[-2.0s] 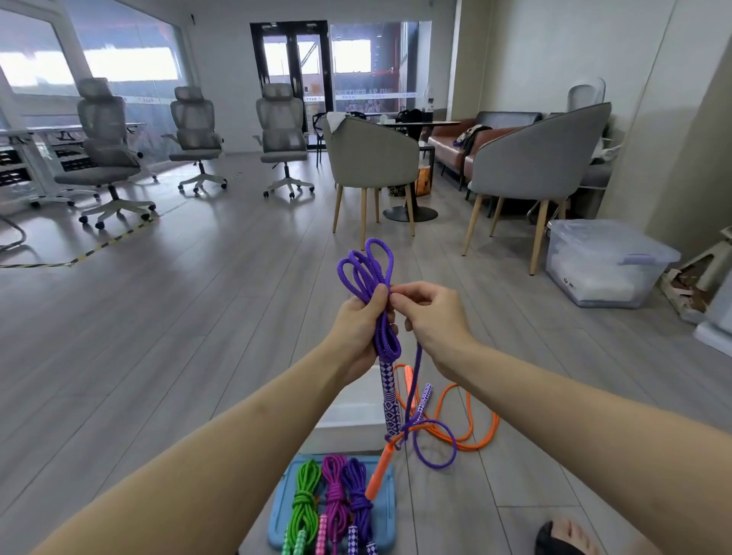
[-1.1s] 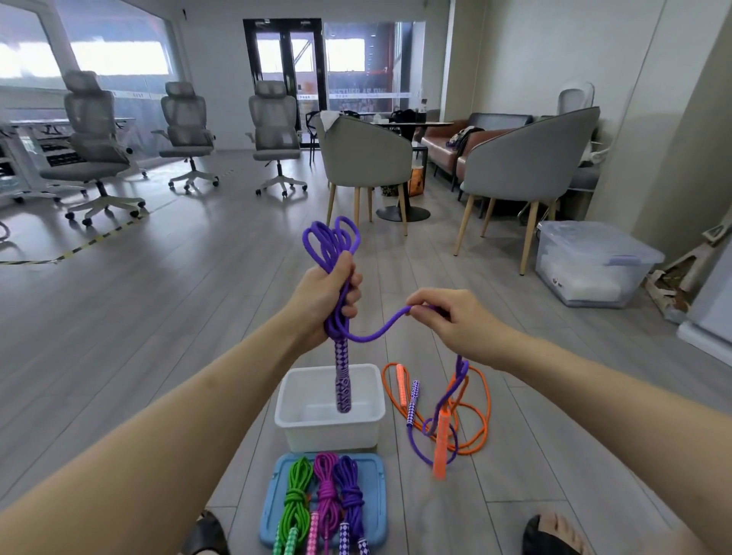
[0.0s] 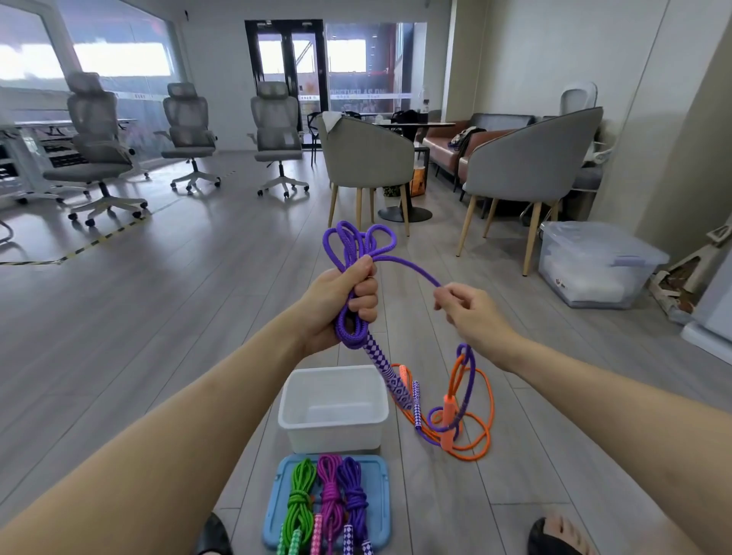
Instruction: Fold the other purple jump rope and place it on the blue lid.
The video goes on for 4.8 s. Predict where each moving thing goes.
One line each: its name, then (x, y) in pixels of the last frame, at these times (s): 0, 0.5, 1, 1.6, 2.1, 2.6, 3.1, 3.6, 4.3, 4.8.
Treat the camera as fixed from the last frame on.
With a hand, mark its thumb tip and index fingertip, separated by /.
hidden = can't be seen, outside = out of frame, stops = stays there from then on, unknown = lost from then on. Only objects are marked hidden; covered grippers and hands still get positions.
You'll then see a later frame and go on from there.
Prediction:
purple jump rope: (352, 309) (376, 324) (376, 326) (340, 281) (345, 299) (343, 316) (381, 338) (359, 327) (398, 348) (371, 320)
left hand: (370, 259)/(374, 274) (392, 283)/(398, 287) (387, 282)/(393, 296) (317, 223)/(330, 235) (343, 239)/(345, 247) (363, 260)/(369, 277) (408, 303)/(422, 317) (392, 285)/(390, 299) (406, 371)/(380, 338) (393, 268)/(388, 272)
right hand: (438, 287)/(433, 308) (407, 276)/(412, 273) (392, 287)/(405, 279) (434, 355)/(436, 367) (420, 309)/(419, 329) (428, 323)/(427, 329) (400, 319)/(397, 321) (409, 307)/(408, 323) (369, 311)/(384, 318) (407, 320)/(404, 338)

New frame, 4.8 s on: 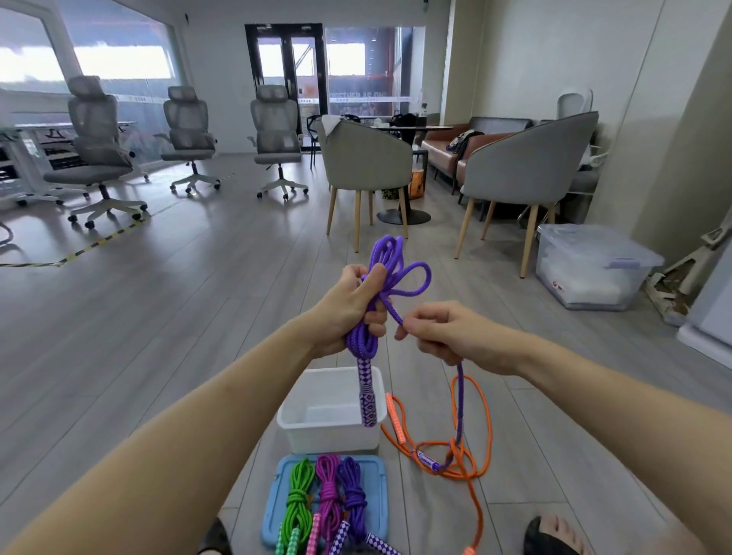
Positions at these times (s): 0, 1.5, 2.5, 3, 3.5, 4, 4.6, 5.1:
purple jump rope: (368, 320) (387, 320) (382, 318) (372, 308) (373, 317) (366, 310) (372, 303) (408, 403)
left hand: (390, 270)/(385, 274) (407, 273)/(408, 282) (400, 305)/(387, 296) (376, 272)/(367, 277) (381, 283)/(372, 287) (369, 271)/(362, 277) (372, 260)/(376, 268) (431, 389)/(419, 387)
right hand: (403, 320)/(400, 338) (417, 323)/(428, 346) (408, 304)/(400, 305) (440, 333)/(441, 338) (467, 291)/(458, 290) (452, 307)/(445, 318) (411, 302)/(408, 324) (407, 355)/(420, 367)

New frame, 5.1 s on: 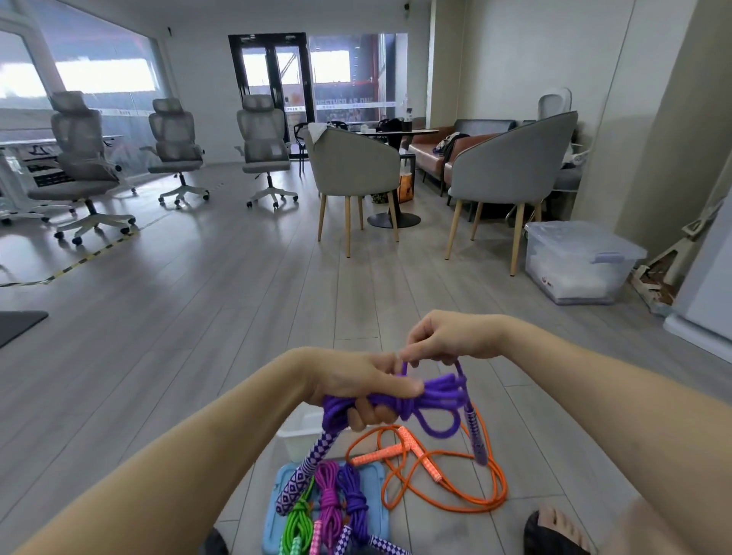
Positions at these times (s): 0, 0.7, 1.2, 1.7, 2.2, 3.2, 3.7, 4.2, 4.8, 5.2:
purple jump rope: (400, 404) (371, 332) (389, 333) (393, 339) (404, 334) (405, 322) (401, 322) (395, 300) (385, 304) (389, 303)
left hand: (422, 389)/(410, 388) (385, 334)/(381, 316) (398, 320)/(396, 300) (391, 333)/(394, 322) (401, 337)/(408, 313) (403, 349)/(419, 310) (404, 287)/(411, 319) (384, 265)/(396, 289) (379, 273)/(387, 296) (387, 272)/(395, 292)
right hand: (398, 357)/(412, 368) (390, 320)/(391, 330) (404, 302)/(388, 307) (404, 313)/(391, 319) (412, 312)/(399, 311) (422, 339)/(403, 297) (408, 330)/(399, 305) (422, 328)/(424, 337) (437, 291)/(450, 283) (454, 283)/(468, 276)

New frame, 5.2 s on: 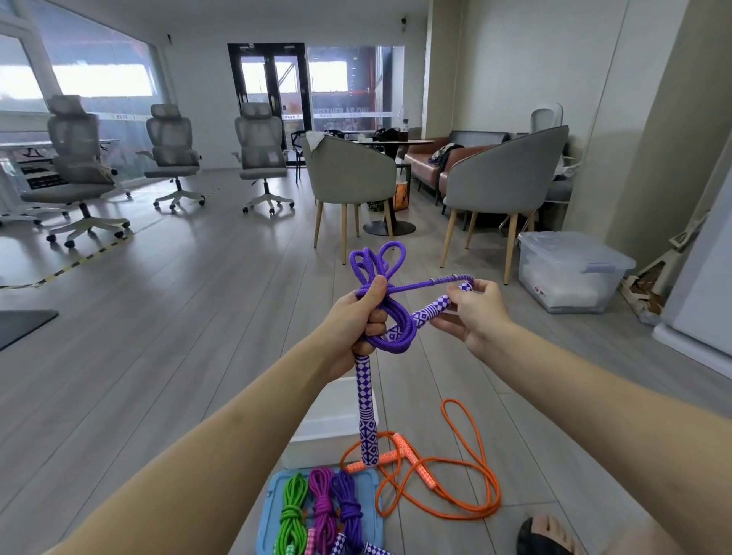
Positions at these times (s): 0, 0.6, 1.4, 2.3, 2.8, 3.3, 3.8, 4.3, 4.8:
purple jump rope: (387, 309) (381, 307) (386, 309) (355, 287) (376, 308) (389, 323) (388, 339) (412, 343) (415, 337)
left hand: (386, 279)/(392, 299) (381, 281)/(381, 291) (387, 286)/(385, 290) (351, 256)/(353, 267) (373, 282)/(380, 282) (386, 295)/(400, 283) (391, 303)/(410, 296) (414, 315)/(414, 296) (410, 316)/(414, 327)
right hand: (450, 290)/(464, 283) (439, 301)/(437, 301) (392, 316)/(378, 314) (365, 366)/(361, 385) (397, 359)/(377, 329) (408, 269)/(406, 256) (394, 274)/(374, 287) (395, 277)/(392, 284) (409, 262)/(404, 282)

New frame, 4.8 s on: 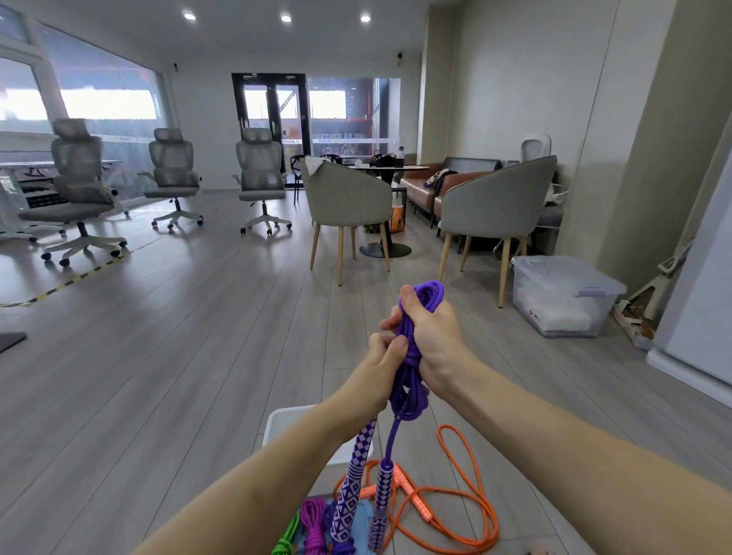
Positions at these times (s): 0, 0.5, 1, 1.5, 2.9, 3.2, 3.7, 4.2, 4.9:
purple jump rope: (409, 364) (414, 374) (419, 383) (422, 381) (412, 441) (408, 445) (401, 475) (397, 510) (359, 539)
left hand: (405, 343)/(409, 353) (414, 346)/(408, 358) (424, 351)/(411, 358) (419, 417)/(409, 400) (379, 486)/(384, 472) outside outside outside outside
right hand: (404, 290)/(399, 309) (399, 292)/(399, 314) (425, 281)/(414, 306) (434, 296)/(421, 316) (409, 421)/(399, 412) (409, 436)/(399, 429) (403, 479)/(396, 472) (399, 505)/(392, 511) outside/(372, 550)

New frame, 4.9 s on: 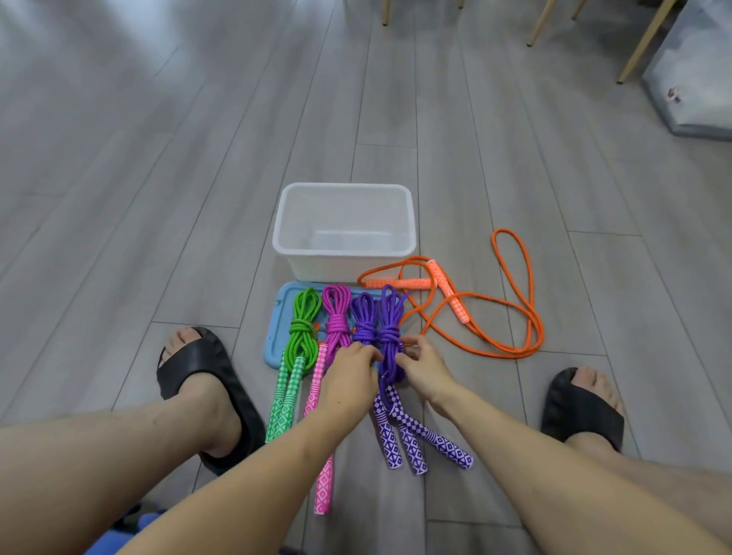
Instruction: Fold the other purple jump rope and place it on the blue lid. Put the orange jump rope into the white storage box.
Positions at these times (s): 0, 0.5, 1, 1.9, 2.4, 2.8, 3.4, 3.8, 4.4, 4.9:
purple jump rope: (390, 341) (399, 327) stops
orange jump rope: (452, 298) (454, 293) (460, 294) (653, 368) (672, 303) (666, 254) (624, 229) (628, 231) (651, 230) (649, 232)
left hand: (369, 364)/(379, 355) (390, 348)/(402, 333) (404, 334)/(394, 327) (595, 167)/(603, 129) (512, 30)/(553, 26) outside outside outside/(579, 13) outside outside/(570, 1)
right hand: (400, 358)/(399, 343) (463, 337)/(458, 332) (458, 330)/(470, 323) (639, 87)/(631, 111) outside/(723, 17) outside outside outside outside outside

